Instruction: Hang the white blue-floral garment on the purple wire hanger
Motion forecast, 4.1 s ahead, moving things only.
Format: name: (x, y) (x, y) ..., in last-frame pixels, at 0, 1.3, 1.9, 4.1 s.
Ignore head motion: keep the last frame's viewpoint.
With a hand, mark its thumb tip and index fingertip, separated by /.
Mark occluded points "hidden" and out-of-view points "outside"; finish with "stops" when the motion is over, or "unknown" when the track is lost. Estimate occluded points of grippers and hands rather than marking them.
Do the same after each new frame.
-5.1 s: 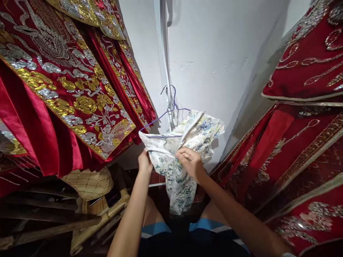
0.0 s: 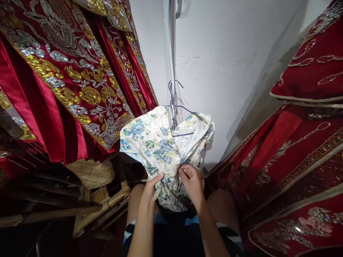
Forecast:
white blue-floral garment: (167, 156) (170, 155) (175, 151) (176, 151)
right hand: (179, 169)/(179, 173) (190, 172)/(189, 177) (189, 171)/(187, 175) (179, 156)/(178, 163)

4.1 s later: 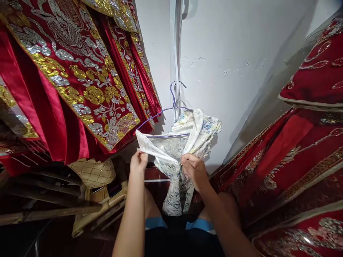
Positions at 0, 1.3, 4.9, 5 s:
white blue-floral garment: (180, 153) (189, 183) (176, 153) (174, 157)
purple wire hanger: (173, 113) (173, 113) (190, 95) (178, 100)
right hand: (183, 159)/(182, 165) (202, 146)/(204, 143) (234, 121)/(228, 124) (227, 121)/(222, 124)

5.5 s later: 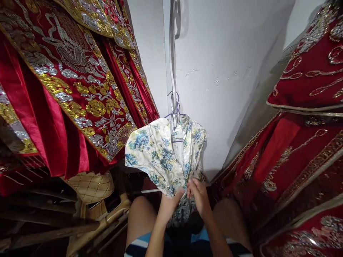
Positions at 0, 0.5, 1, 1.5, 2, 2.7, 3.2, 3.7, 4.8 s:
white blue-floral garment: (169, 163) (166, 161) (171, 162) (177, 156) (171, 157) (178, 158) (178, 155) (177, 159) (188, 161)
left hand: (183, 190)/(177, 178) (184, 192)/(177, 179) (172, 189)/(165, 184) (187, 189)/(186, 189) (189, 194)/(188, 197) (178, 122)/(178, 128) (175, 115)/(174, 123) (178, 119)/(176, 125) (157, 169)/(159, 173)
right hand: (193, 178)/(191, 185) (187, 181)/(186, 183) (188, 184)/(187, 187) (188, 181)/(186, 184) (182, 122)/(183, 127) (179, 131)/(178, 134) (174, 146)/(176, 151) (177, 130)/(180, 135) (204, 174)/(207, 184)

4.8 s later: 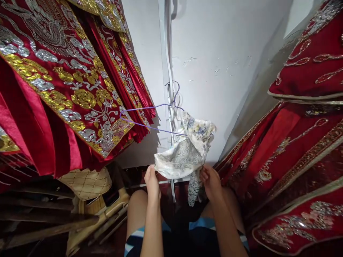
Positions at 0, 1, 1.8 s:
white blue-floral garment: (186, 153) (190, 183) (174, 158)
left hand: (155, 162)/(157, 166) (167, 195)/(161, 203) (141, 131)/(143, 131)
right hand: (202, 165)/(206, 174) (203, 155)/(203, 148) (195, 129)/(197, 130)

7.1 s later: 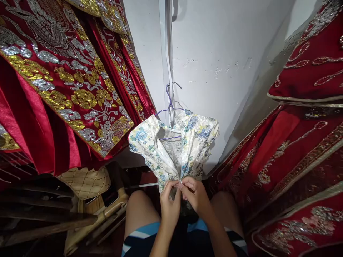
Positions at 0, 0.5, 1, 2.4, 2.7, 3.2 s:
left hand: (179, 186)/(181, 186) (181, 188)/(183, 189) (181, 191)/(183, 194) (186, 186)/(186, 188) (186, 187)/(186, 188) (184, 188)/(185, 192)
right hand: (178, 187)/(179, 190) (179, 188)/(181, 190) (180, 187)/(183, 185) (187, 184)/(184, 185) (187, 185)/(184, 185) (189, 180)/(187, 183)

